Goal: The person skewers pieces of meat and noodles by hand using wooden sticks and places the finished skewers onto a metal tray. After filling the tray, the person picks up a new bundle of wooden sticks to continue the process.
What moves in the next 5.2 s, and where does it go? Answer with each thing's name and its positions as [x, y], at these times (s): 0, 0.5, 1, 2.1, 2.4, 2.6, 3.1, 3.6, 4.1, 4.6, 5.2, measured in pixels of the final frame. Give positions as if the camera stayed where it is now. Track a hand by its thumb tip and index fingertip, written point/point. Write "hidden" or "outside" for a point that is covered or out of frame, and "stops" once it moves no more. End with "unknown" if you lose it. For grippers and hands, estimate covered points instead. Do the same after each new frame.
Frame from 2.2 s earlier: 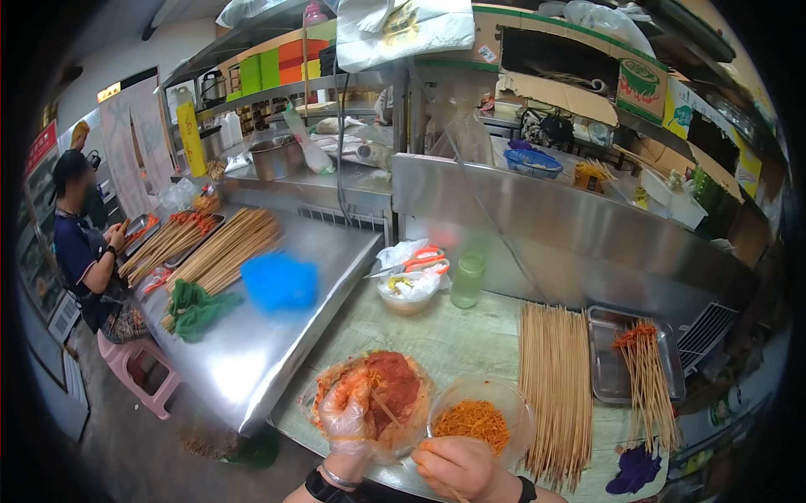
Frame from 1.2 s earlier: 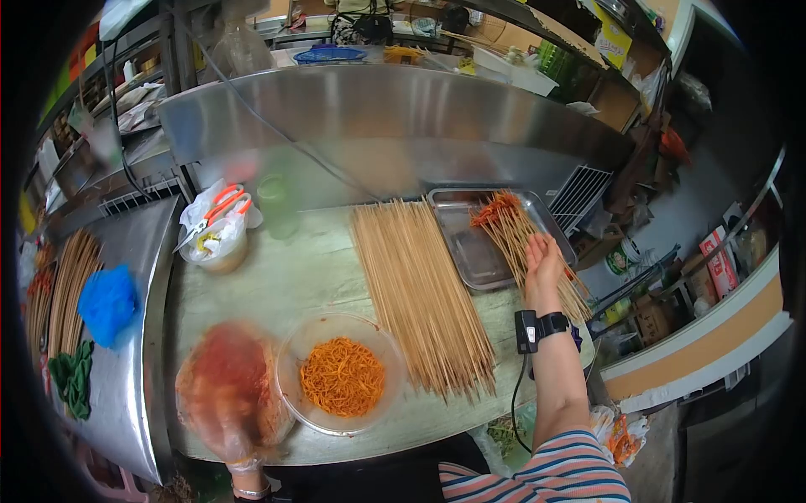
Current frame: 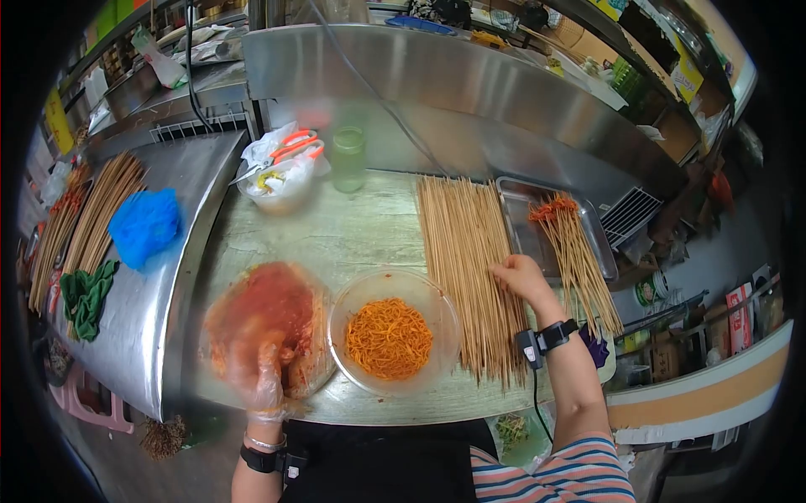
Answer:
pair of wooden skewers: hidden hidden [651, 352] [605, 297] [575, 286] [566, 277] [567, 295] [517, 316] [503, 316] [476, 336] [491, 342]
slice of marinated meat: hidden hidden hidden hidden hidden hidden [244, 347] [227, 342] [239, 345] [248, 337] [278, 341]
left hand: [268, 344]/[254, 323] [268, 344]/[256, 323] [262, 341]/[248, 319] [233, 345]/[225, 322] [217, 346]/[214, 332] [229, 352]/[225, 342] [243, 355]/[242, 345] [229, 346]/[227, 332] [237, 344]/[235, 330] [244, 336]/[249, 325] [280, 349]/[270, 324]
right hand: [496, 270]/[503, 278] [500, 271]/[506, 279] [667, 337]/[659, 336] [616, 277]/[603, 291] [601, 257]/[585, 268] [607, 247]/[586, 256] [598, 267]/[581, 281] [558, 282]/[533, 294] [540, 289]/[518, 299] [434, 332]/[432, 344] [453, 329]/[440, 343]

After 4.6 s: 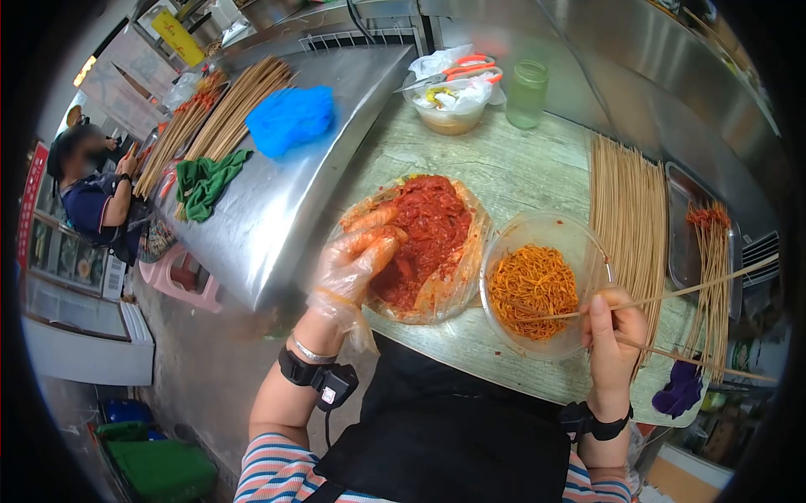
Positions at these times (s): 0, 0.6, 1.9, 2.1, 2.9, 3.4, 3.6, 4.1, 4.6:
pair of wooden skewers: [633, 321] [649, 333] [685, 303] [691, 308] [666, 313] [658, 322] [656, 316] [636, 318] [632, 334]
slice of marinated meat: [389, 245] [423, 257] [481, 274] [503, 273] [487, 279] [497, 284] [502, 290] [509, 292] [507, 299]
small clump of orange noodles: hidden hidden [544, 252] [546, 245] [504, 266] [498, 267] [506, 281] [509, 291] [509, 304]
left hand: [386, 242]/[394, 232] [424, 266]/[419, 237] [465, 259]/[475, 245] [481, 251]/[502, 246] [473, 271]/[481, 250] [484, 274]/[488, 255] [489, 284]/[496, 265] [500, 303]/[510, 288] [500, 311]/[512, 293]
right hand: [597, 299]/[588, 312] [620, 303]/[599, 314] [706, 279]/[672, 282] [718, 287]/[682, 290] [696, 295]/[662, 298] [674, 296]/[640, 305] [671, 289]/[640, 303] [656, 290]/[631, 306] [639, 309]/[612, 330]

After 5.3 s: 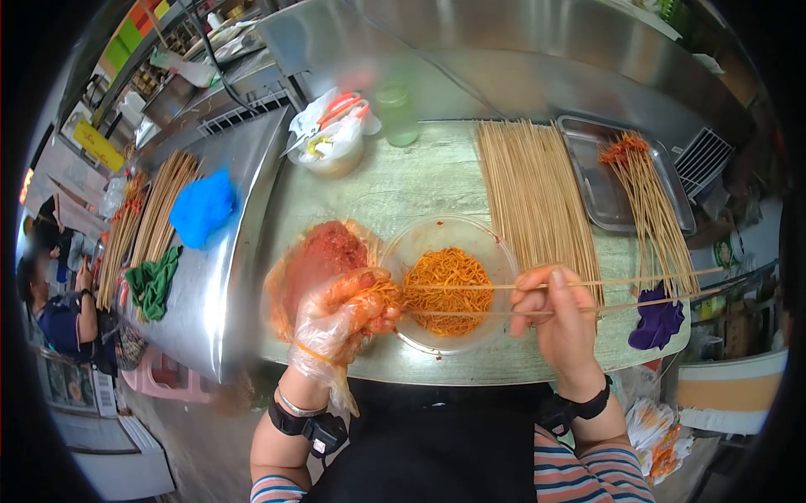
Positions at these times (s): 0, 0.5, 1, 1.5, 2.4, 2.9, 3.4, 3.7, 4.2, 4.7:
pair of wooden skewers: [563, 297] [564, 292] [555, 295] [553, 295] [556, 275] [545, 254] [518, 298] [509, 320] [444, 359] [411, 372]
slice of marinated meat: [388, 302] [403, 309] [397, 312] [387, 299] [391, 297] [389, 299] [359, 273] [346, 267] [331, 271] [320, 275]
small clump of orange noodles: [389, 294] [402, 300] [390, 299] [387, 292] [390, 289] [389, 289] [351, 260] [336, 256] [318, 262] [308, 266]
left hand: [371, 299]/[378, 276] [386, 308]/[394, 287] [376, 301]/[389, 277] [377, 299]/[380, 280] [369, 291]/[383, 277] [360, 290]/[383, 285] [321, 278]/[339, 255] [315, 281]/[326, 257] [306, 282]/[310, 263] [296, 282]/[299, 264]
right hand: [563, 268]/[528, 283] [584, 262]/[545, 279] [561, 267]/[523, 285] [574, 264]/[536, 281] [539, 246]/[513, 265] [532, 229]/[509, 251] [522, 273]/[490, 285] [482, 307]/[459, 307] [389, 355]/[380, 343] [356, 361]/[348, 348]

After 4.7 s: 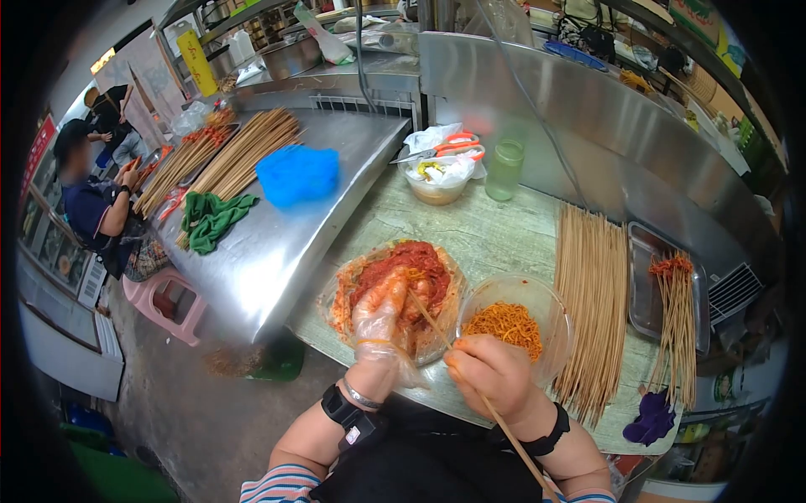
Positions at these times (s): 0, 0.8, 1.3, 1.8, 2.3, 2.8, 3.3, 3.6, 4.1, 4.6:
pair of wooden skewers: [482, 395] [507, 353] [680, 315] hidden hidden hidden hidden hidden hidden hidden
pair of wooden skewers: hidden hidden hidden hidden hidden [647, 300] [595, 318] [572, 350] stops
slice of marinated meat: [411, 287] [412, 286] [670, 261] hidden hidden hidden hidden hidden hidden hidden
left hand: [400, 285]/[403, 271] [376, 280]/[377, 260] [387, 301]/[377, 276] [387, 304]/[378, 281] [385, 303]/[378, 282] [387, 305]/[380, 285] [350, 286]/[352, 269] [351, 305]/[348, 296] [376, 338]/[367, 329] [368, 304]/[369, 287]
right hand: [445, 372]/[452, 359] [504, 358]/[501, 345] [685, 319]/[680, 308] [626, 298]/[624, 299] [612, 303]/[612, 309] [647, 288]/[643, 294] [572, 309]/[564, 314] [532, 335]/[526, 345] stops

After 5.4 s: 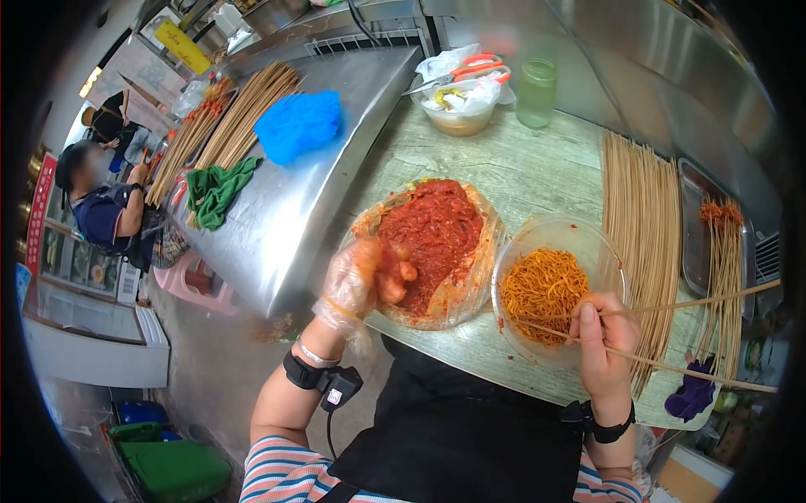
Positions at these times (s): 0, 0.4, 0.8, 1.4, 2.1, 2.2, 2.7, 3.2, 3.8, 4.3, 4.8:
pair of wooden skewers: [632, 333] [633, 334] [645, 340] [680, 324] [702, 336] [702, 337] [701, 318] [708, 316] [697, 319] [699, 306] [678, 317]
slice of marinated meat: [390, 265] [394, 265] [401, 274] [427, 270] [441, 279] [446, 278] [455, 276] [511, 277] [506, 274] [509, 291] [493, 295]
small clump of orange noodles: hidden hidden hidden hidden hidden hidden [574, 265] [566, 248] [550, 264] [529, 291] [504, 289]
left hand: [390, 252]/[396, 250] [401, 264]/[402, 257] [396, 262]/[397, 259] [419, 263]/[419, 254] [427, 265]/[435, 255] [428, 266]/[438, 255] [437, 268]/[447, 253] [481, 258]/[508, 253] [456, 237]/[511, 247] [497, 281]/[516, 260] [522, 311]/[519, 271]
right hand: [585, 308]/[579, 316] [583, 310]/[579, 317] [584, 312]/[580, 320] [635, 286]/[613, 293] [677, 294]/[650, 303] [668, 294]/[644, 302] [704, 287]/[673, 290] [737, 293]/[706, 296] [724, 295]/[690, 300] [720, 273]/[681, 289] [702, 287]/[660, 296]

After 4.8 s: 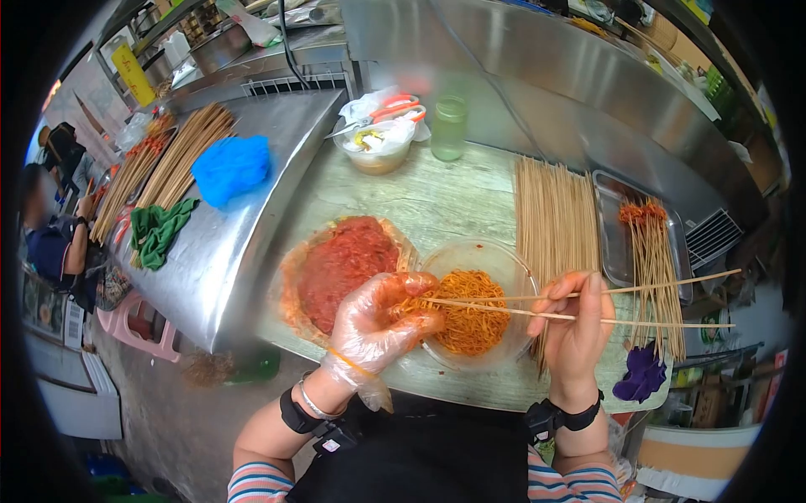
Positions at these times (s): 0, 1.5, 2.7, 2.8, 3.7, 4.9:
pair of wooden skewers: [582, 306] [573, 288] [516, 369] [511, 372] [518, 322] hidden
slice of marinated meat: [405, 311] [423, 304] [383, 271] [379, 268] [370, 258] hidden
small clump of orange noodles: [414, 304] [432, 294] [384, 254] [378, 252] hidden hidden
left hand: [432, 322]/[427, 288] [410, 296]/[424, 282] [358, 278]/[374, 258] [356, 278]/[370, 258] [324, 259]/[326, 236] [334, 286]/[330, 268]
right hand: [602, 276]/[560, 291] [585, 255]/[560, 274] [509, 382]/[491, 352] [494, 388]/[483, 358] [512, 320]/[503, 315] [584, 265]/[586, 268]

